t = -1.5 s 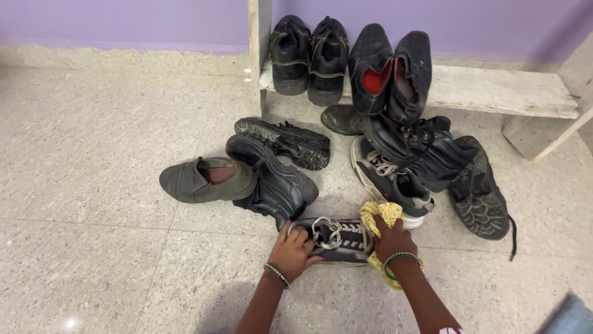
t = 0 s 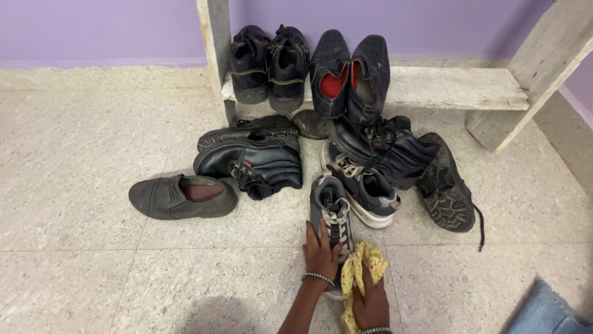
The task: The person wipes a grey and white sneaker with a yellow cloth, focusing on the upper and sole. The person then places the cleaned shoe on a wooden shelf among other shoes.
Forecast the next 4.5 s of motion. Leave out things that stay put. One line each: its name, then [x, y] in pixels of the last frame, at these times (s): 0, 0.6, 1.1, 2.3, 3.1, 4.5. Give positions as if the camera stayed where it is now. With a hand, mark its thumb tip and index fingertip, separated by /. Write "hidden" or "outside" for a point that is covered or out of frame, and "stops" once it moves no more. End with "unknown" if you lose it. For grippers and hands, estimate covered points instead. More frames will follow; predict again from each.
yellow patterned cloth: [361, 269] [355, 238] [357, 223] [345, 263] [362, 222] [359, 221]
grey and white sneaker: [332, 227] [330, 220] [330, 222] [330, 231] [325, 232] [301, 228]
left hand: [340, 243]/[320, 217] [334, 252]/[320, 220] [339, 245]/[320, 221] [328, 254]/[308, 232] [319, 256]/[304, 233] [303, 254]/[278, 223]
right hand: [355, 283]/[365, 259] [343, 255]/[353, 232] [347, 244]/[357, 215] [325, 286]/[338, 261] [349, 232]/[361, 223] [355, 238]/[357, 218]

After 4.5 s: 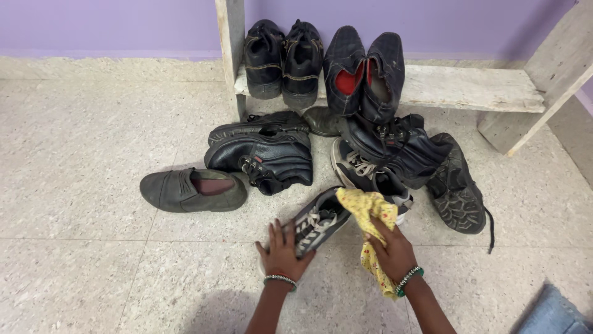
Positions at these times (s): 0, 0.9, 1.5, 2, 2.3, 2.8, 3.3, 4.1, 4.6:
yellow patterned cloth: [372, 221] [349, 245] [386, 233] [390, 233] [376, 233] [366, 247] [363, 254] [349, 259] [357, 244]
grey and white sneaker: [313, 225] [303, 235] [301, 233] [301, 231] [301, 233] [305, 226] [329, 239] [332, 225] [334, 228]
left hand: [315, 252]/[290, 220] [341, 247]/[332, 223] [354, 238]/[344, 210] [342, 245]/[331, 242] [338, 248]/[320, 223] [318, 245]/[323, 222] [331, 254]/[335, 223] [334, 237]/[311, 224] [328, 243]/[313, 230]
right hand: [368, 239]/[370, 218] [344, 275]/[360, 230] [377, 258]/[398, 238] [373, 262]/[395, 242] [374, 257]/[386, 230] [367, 271]/[372, 244] [357, 261]/[367, 247] [339, 275]/[352, 256] [349, 255]/[364, 232]

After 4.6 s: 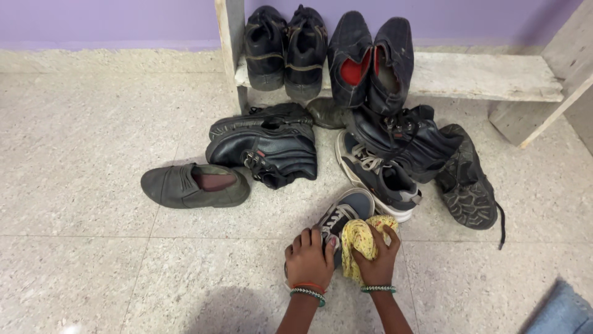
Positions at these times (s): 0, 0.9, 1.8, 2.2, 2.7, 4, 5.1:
yellow patterned cloth: [361, 241] [353, 209] [323, 195] [334, 188] [371, 230] [378, 216] [387, 280]
grey and white sneaker: [337, 225] [324, 233] [324, 233] [327, 234] [329, 228] [329, 230] [328, 244]
left hand: [331, 241]/[315, 227] [329, 240]/[313, 229] [335, 239]/[318, 226] [335, 238]/[319, 225] [333, 238]/[315, 224] [332, 239]/[316, 227] [362, 248]/[365, 252]
right hand: [352, 252]/[369, 228] [346, 235]/[349, 205] [334, 217]/[313, 204] [341, 213]/[321, 197] [353, 258]/[366, 235] [358, 226]/[375, 208] [405, 277]/[392, 257]

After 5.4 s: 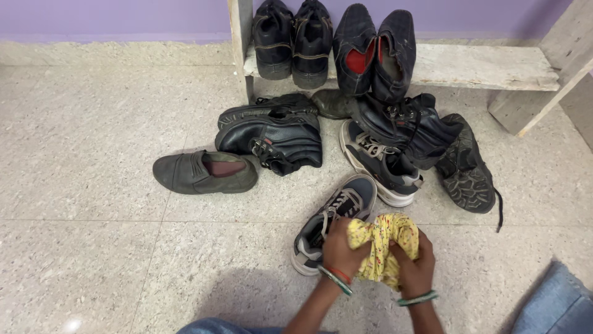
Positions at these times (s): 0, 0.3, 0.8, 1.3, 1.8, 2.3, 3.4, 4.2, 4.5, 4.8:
yellow patterned cloth: [383, 243] [381, 231] [385, 232] [387, 232] [361, 217] [395, 218] [361, 206] [372, 237] [379, 208] [361, 175]
grey and white sneaker: [334, 221] [334, 221] [334, 221] [336, 213] [334, 212] [314, 205] [313, 225] [315, 211] [322, 189] [335, 179]
left hand: [369, 244]/[354, 226] [377, 246]/[379, 231] [356, 245]/[357, 229] [359, 231]/[347, 213] [345, 232]/[320, 206] [310, 219]/[310, 201] [314, 251]/[322, 236] [292, 199]/[288, 200] [317, 185]/[306, 181] [342, 203]/[336, 193]
right hand: [391, 242]/[405, 227] [384, 241]/[404, 227] [381, 247]/[382, 235] [390, 227]/[399, 219] [348, 233]/[369, 204] [385, 236]/[401, 204] [363, 225]/[358, 187] [370, 257]/[381, 218] [376, 222]/[391, 189] [360, 198]/[369, 165]

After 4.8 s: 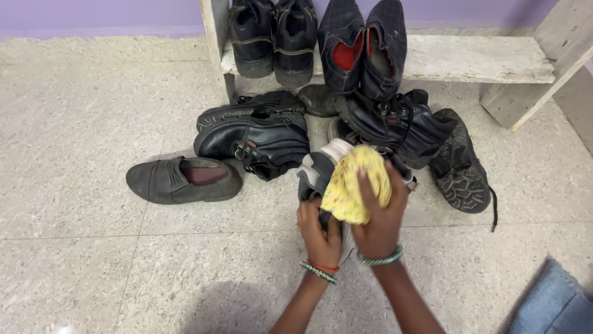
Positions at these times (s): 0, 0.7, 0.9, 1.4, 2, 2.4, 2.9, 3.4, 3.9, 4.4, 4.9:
yellow patterned cloth: [355, 184] [388, 179] [416, 207] [398, 286] [398, 277] [489, 178] [461, 78] [415, 138] [383, 208] [368, 252] [379, 228]
grey and white sneaker: [326, 186] [368, 230] [373, 237] [333, 255] [364, 212] [445, 110] [436, 34] [433, 43] stops
grey and white sneaker: [375, 153] [375, 153] [375, 153] [375, 153] [375, 153] [375, 153] [375, 153] [369, 142] [349, 199] [341, 218] [336, 215]
left hand: [335, 212]/[328, 202] [372, 258]/[375, 243] [383, 262]/[382, 248] [354, 283]/[355, 283] [375, 278]/[385, 257] [446, 192]/[470, 153] [420, 115]/[430, 71] [400, 194]/[394, 171] [356, 240]/[348, 220] [362, 257]/[340, 233] [354, 246]/[341, 234]
right hand: [355, 208]/[363, 173] [400, 201]/[376, 168] [431, 227]/[384, 189] [408, 301]/[378, 277] [405, 306]/[393, 268] [484, 214]/[481, 177] [463, 85]/[470, 32] [429, 149]/[427, 115] [398, 222]/[394, 189] [363, 262]/[371, 228] [376, 239]/[385, 213]

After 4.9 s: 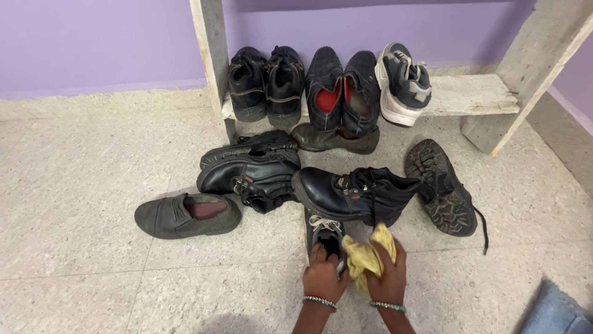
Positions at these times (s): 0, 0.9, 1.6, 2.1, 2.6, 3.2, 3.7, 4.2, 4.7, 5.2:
yellow patterned cloth: [368, 252] [352, 232] [349, 233] [326, 227] [327, 223] [333, 221] stops
grey and white sneaker: [325, 241] [322, 223] [330, 240] [331, 236] [325, 239] stops
left hand: [348, 273]/[335, 262] [345, 270]/[335, 263] [345, 265]/[306, 233] [345, 267]/[312, 236] stops
right hand: [366, 264]/[371, 237] [349, 254]/[355, 233] [353, 257]/[358, 233] [344, 240]/[325, 225] [345, 237]/[327, 222] [349, 240]/[332, 225] [346, 234]/[331, 222] [345, 233]/[331, 222] [346, 235]/[331, 219] [349, 242]/[334, 225]

